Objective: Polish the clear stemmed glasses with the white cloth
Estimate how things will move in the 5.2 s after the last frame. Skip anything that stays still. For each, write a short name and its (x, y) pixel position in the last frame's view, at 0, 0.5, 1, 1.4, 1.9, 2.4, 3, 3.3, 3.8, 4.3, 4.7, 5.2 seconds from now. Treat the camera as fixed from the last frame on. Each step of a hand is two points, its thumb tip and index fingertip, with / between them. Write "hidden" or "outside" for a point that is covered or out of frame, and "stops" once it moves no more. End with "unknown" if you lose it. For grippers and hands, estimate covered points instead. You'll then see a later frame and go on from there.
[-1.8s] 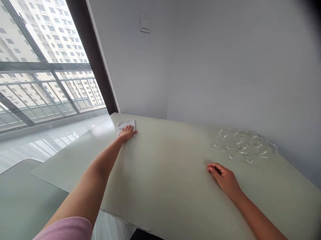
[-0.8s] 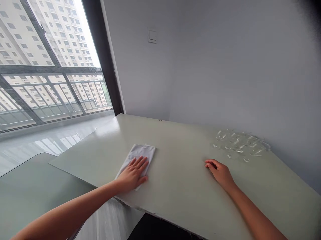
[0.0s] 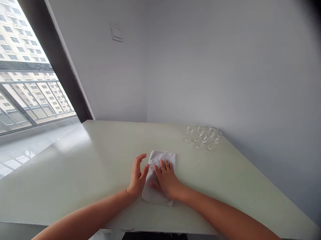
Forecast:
white cloth: (160, 175) (170, 136) (173, 154) (201, 174) (247, 184) (192, 181) (178, 181) stops
clear stemmed glass: hidden hidden hidden hidden hidden hidden (192, 133) (190, 133) (156, 125) (117, 128) stops
left hand: (147, 164)/(147, 157) (146, 161)/(146, 158) (147, 162)/(147, 160) (148, 163)/(149, 161) (149, 163)/(149, 162) (151, 163)/(151, 162) (187, 142)/(184, 135) (193, 137)/(187, 131) (158, 126)/(157, 126) (121, 128)/(120, 128) (135, 136)/(131, 131) (208, 146)/(202, 139)
right hand: (152, 180)/(155, 164) (166, 134)/(172, 131) (168, 152)/(169, 144) (197, 171)/(193, 159) (238, 176)/(242, 169) (186, 178)/(184, 164) (172, 177)/(167, 163) stops

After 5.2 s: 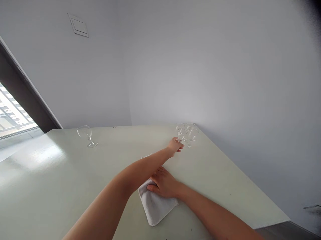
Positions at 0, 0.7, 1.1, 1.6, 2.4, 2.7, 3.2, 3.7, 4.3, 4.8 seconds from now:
clear stemmed glass: (180, 135) (88, 143) (78, 146) stops
clear stemmed glass: hidden hidden hidden hidden (177, 133) (177, 133) (171, 134) (112, 157) (67, 160) (74, 155)
left hand: (185, 145)/(181, 138) (98, 147)/(95, 144) (87, 147)/(84, 145) (89, 147)/(86, 145) (87, 163)/(81, 157) (87, 162)/(82, 157) (87, 162)/(83, 156) (120, 168)/(123, 164) (76, 162)/(78, 161) (81, 159)/(81, 157)

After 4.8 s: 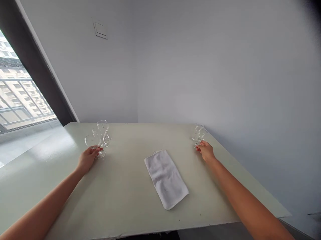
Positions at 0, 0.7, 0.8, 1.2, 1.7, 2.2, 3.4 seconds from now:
clear stemmed glass: (197, 139) (137, 151) (125, 156) (87, 158) stops
wide clear stemmed glass: hidden (195, 132) (195, 132) (195, 132) (195, 132) (193, 132) (88, 178)
left hand: (100, 149)/(100, 147) (130, 162)/(131, 156) unknown
right hand: (196, 145)/(200, 142) (139, 161)/(139, 147) (130, 168)/(128, 154) (164, 152)/(162, 146) (192, 142)/(194, 139) (189, 136)/(192, 134) (124, 186)/(117, 173)

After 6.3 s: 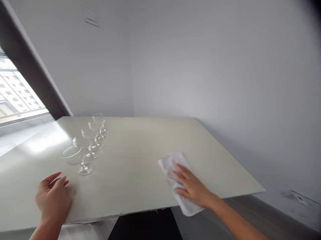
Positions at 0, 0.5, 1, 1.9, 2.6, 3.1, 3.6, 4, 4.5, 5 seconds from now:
white cloth: (181, 183) (204, 156) (159, 157) (163, 154) (165, 153) (164, 154) (166, 147) (168, 147) (160, 157) (162, 154)
clear stemmed glass: (100, 123) (100, 123) (100, 123) hidden (158, 130) (162, 133) (153, 122) (149, 115) (163, 127) (148, 127)
left hand: (68, 177)/(62, 173) (90, 174)/(90, 169) unknown
right hand: (179, 190)/(173, 171) (195, 154)/(199, 147) (154, 152)/(153, 143) (164, 143)/(162, 142) (180, 158)/(178, 159) (177, 164)/(173, 166) (187, 156)/(184, 156) (197, 153)/(192, 152) (182, 161)/(178, 156) (167, 139)/(167, 144)

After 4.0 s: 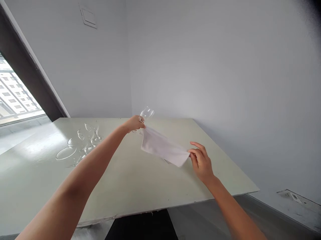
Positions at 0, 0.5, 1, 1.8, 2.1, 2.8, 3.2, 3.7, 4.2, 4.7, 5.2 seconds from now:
white cloth: (164, 148) (156, 158) (160, 155) (163, 153) (163, 155) (150, 145) (153, 146) (154, 152) (149, 157) (147, 168) (158, 145)
clear stemmed glass: (145, 116) (159, 128) (144, 128) (142, 132) (145, 139) (141, 136) (146, 141) (148, 145) (146, 146) (146, 153) (141, 154)
left hand: (145, 129)/(144, 125) (152, 140)/(150, 138) (149, 138)/(145, 137) (150, 141)/(143, 141) (149, 147)/(145, 147) (147, 141)/(141, 133) (150, 146)/(147, 138) (150, 152)/(149, 147) (146, 153)/(144, 148) (146, 160)/(146, 149) (141, 156)/(143, 163)
right hand: (193, 154)/(188, 153) (178, 162)/(175, 157) (163, 140)/(163, 145) (172, 137)/(171, 141) (170, 138)/(169, 142) (152, 140)/(146, 136) (150, 150)/(145, 146) (152, 155)/(150, 155) (151, 153)/(149, 153) (151, 159)/(148, 159) (164, 151)/(153, 151)

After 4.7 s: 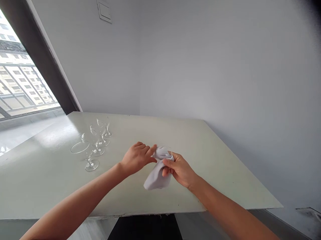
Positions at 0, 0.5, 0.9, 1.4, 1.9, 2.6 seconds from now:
white cloth: (159, 170) (170, 146) (162, 147) (160, 137) (162, 137) (156, 152)
clear stemmed glass: (159, 154) (155, 155) (156, 155) (156, 139) (159, 130) (147, 133)
left hand: (156, 161)/(157, 149) (153, 157)/(153, 164) (152, 157)/(151, 158) (154, 144)/(154, 141) (149, 130)/(160, 134) (153, 135)/(156, 137)
right hand: (163, 161)/(159, 160) (176, 153)/(165, 152) (162, 163)/(156, 157) (169, 136)/(161, 132) (157, 147)/(150, 146) (155, 149)/(153, 146)

